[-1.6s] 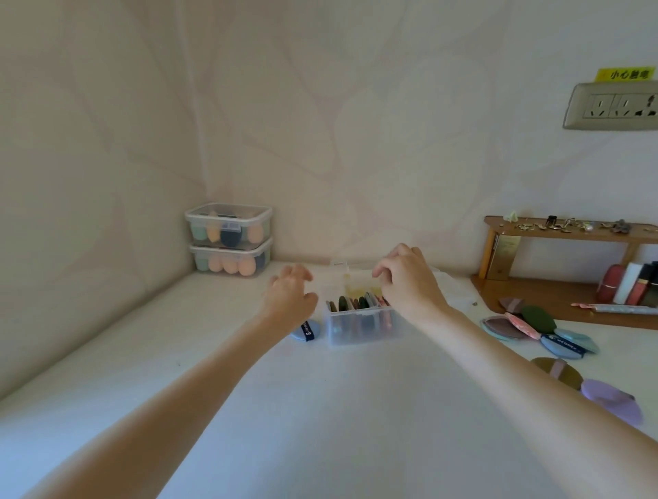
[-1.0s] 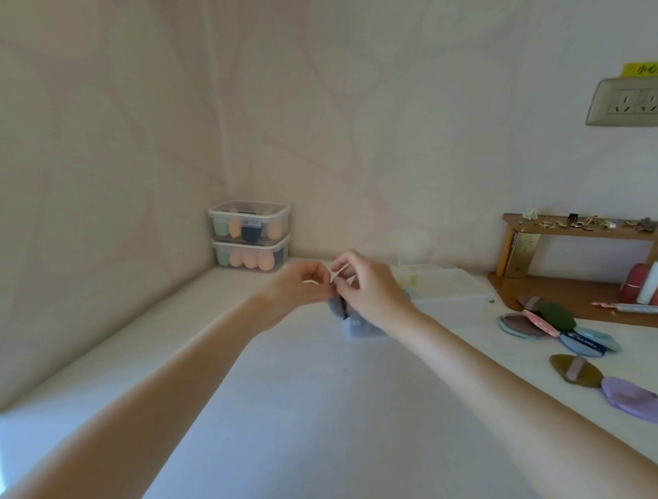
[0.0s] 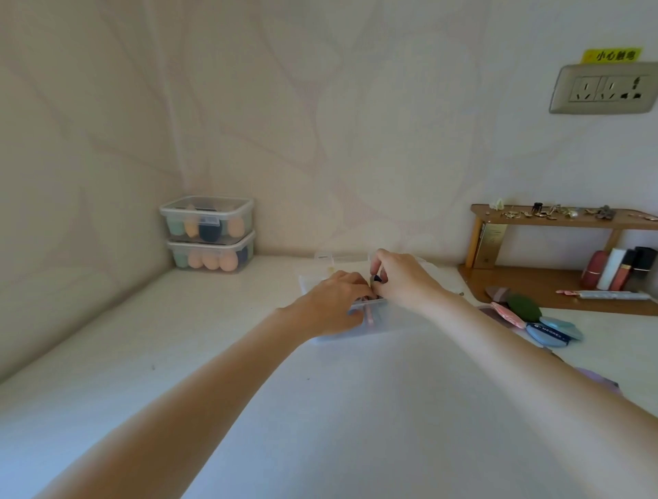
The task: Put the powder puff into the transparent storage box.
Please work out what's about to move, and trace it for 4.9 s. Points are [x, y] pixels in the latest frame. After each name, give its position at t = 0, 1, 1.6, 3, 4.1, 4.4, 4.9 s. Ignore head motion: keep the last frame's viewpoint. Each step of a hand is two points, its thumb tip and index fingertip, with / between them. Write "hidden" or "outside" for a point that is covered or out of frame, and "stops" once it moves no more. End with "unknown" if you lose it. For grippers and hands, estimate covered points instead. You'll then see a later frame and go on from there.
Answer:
teal and mauve powder puff: [496, 313] [496, 313] [483, 320] [386, 317] hidden hidden hidden
grey-blue powder puff: [484, 324] [484, 324] hidden [437, 340] [394, 308] [400, 318] hidden
pink powder puff: [508, 315] [508, 315] [508, 315] [508, 315] hidden hidden [494, 338]
left hand: [359, 307]/[376, 291] [402, 296]/[412, 274] [401, 303]/[424, 292] [379, 295]/[390, 301] [380, 292]/[388, 298] [384, 293]/[394, 286] [404, 324]/[419, 302]
right hand: [378, 281]/[375, 278] [485, 291]/[470, 297] [495, 295]/[470, 306] [441, 340]/[432, 335] [399, 282]/[395, 292] [413, 281]/[398, 284] [491, 335]/[485, 319]

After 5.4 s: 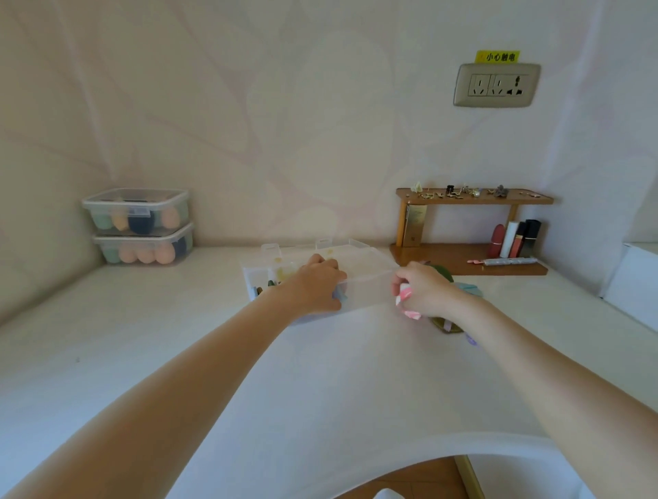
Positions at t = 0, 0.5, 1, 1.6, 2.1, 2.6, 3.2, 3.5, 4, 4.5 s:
pink powder puff: [407, 301] [343, 251] [332, 277] [342, 287] [343, 290] [346, 293] [346, 293] [346, 293] hidden hidden
olive-brown powder puff with pink ribbon: [446, 322] [446, 322] [446, 322] [446, 322] [446, 322] [446, 322] [371, 263] [358, 262] [353, 272] hidden
purple powder puff: [472, 337] [472, 337] [472, 337] [472, 337] [472, 337] [472, 337] [472, 337] [475, 339] [481, 341] [486, 344]
left hand: [336, 296]/[342, 283] [333, 294]/[333, 282] [334, 296]/[326, 268] [331, 296]/[337, 261] [331, 293]/[346, 271] [339, 295]/[346, 261] [336, 299]/[347, 273] [340, 299]/[346, 268] [345, 295]/[354, 262] [371, 303]/[378, 302]
right hand: [407, 306]/[395, 299] [338, 247]/[343, 243] [335, 261]/[337, 262] [355, 267]/[333, 279] [365, 261]/[338, 268] [424, 254]/[404, 263] [368, 251]/[364, 248] [360, 247]/[363, 243] [365, 264]/[353, 273] [464, 328]/[458, 324]

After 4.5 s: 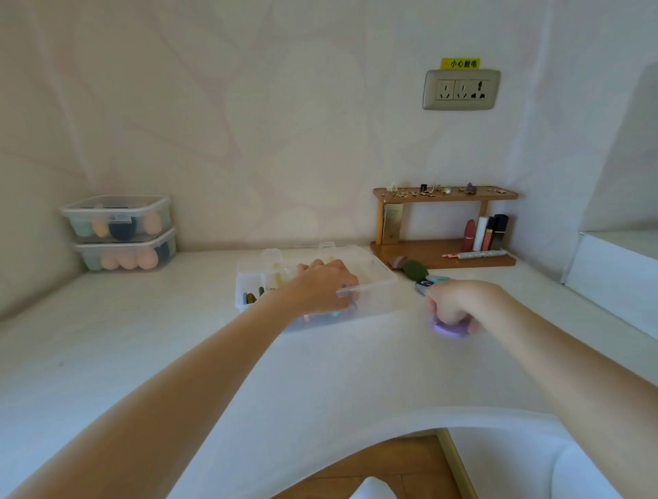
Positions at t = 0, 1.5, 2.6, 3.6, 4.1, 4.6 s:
purple powder puff: [450, 326] [347, 279] hidden hidden hidden hidden
blue powder puff with navy ribbon: [425, 287] hidden hidden [366, 278] hidden hidden
light teal powder puff: [439, 280] [439, 280] [439, 280] [439, 280] [439, 280] [413, 262]
left hand: [348, 296]/[355, 295] [355, 308]/[350, 270] [358, 303]/[362, 286] [356, 303]/[363, 259] [359, 303]/[362, 279] [361, 306]/[360, 280]
right hand: [436, 316]/[431, 312] [353, 278]/[348, 282] [415, 274]/[427, 271] [364, 272]/[363, 267] [425, 259]/[422, 263] [420, 249]/[415, 249]

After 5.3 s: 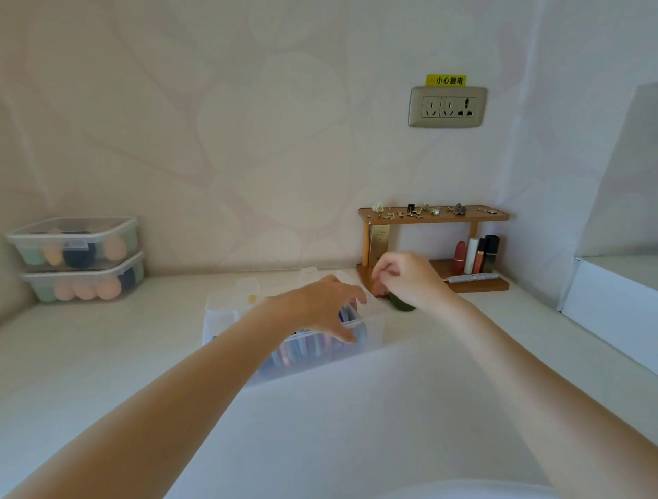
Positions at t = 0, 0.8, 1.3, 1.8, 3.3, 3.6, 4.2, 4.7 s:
transparent storage box with yellow handle: [296, 339] [296, 339] [296, 339] [296, 339] [296, 339] [296, 339] [294, 339] [268, 336]
dark green powder puff: [401, 301] [368, 273] [362, 310] [358, 315] hidden hidden hidden hidden
brown powder puff with pink ribbon: hidden hidden hidden [380, 288] [361, 306] [357, 308] [338, 310] [338, 310]
left hand: [358, 338]/[367, 297] [354, 334]/[362, 310] [354, 333]/[358, 308] [354, 332]/[361, 301] [352, 334]/[368, 312] [353, 333]/[358, 302] [220, 295]/[218, 292] [179, 232]/[203, 239]
right hand: [382, 273]/[369, 281] [367, 271]/[373, 258] [359, 296]/[365, 308] [387, 300]/[377, 284] [360, 287]/[359, 290] [364, 301]/[356, 320] [347, 292]/[345, 289] [304, 242]/[325, 232]

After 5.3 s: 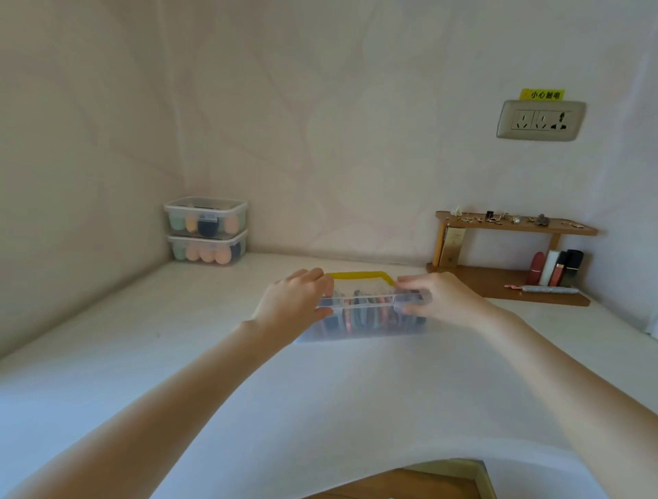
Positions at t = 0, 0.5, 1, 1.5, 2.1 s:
transparent storage box with yellow handle: [360, 310] [307, 276] [288, 256] [288, 246] [287, 240]
left hand: [336, 299]/[331, 281] [272, 275]/[273, 255] [248, 297]/[257, 267] [260, 245]/[262, 228] [259, 249]/[260, 232]
right hand: [397, 308]/[392, 282] [343, 281]/[342, 277] [324, 261]/[321, 257] [315, 255]/[311, 251] [310, 243]/[308, 236]

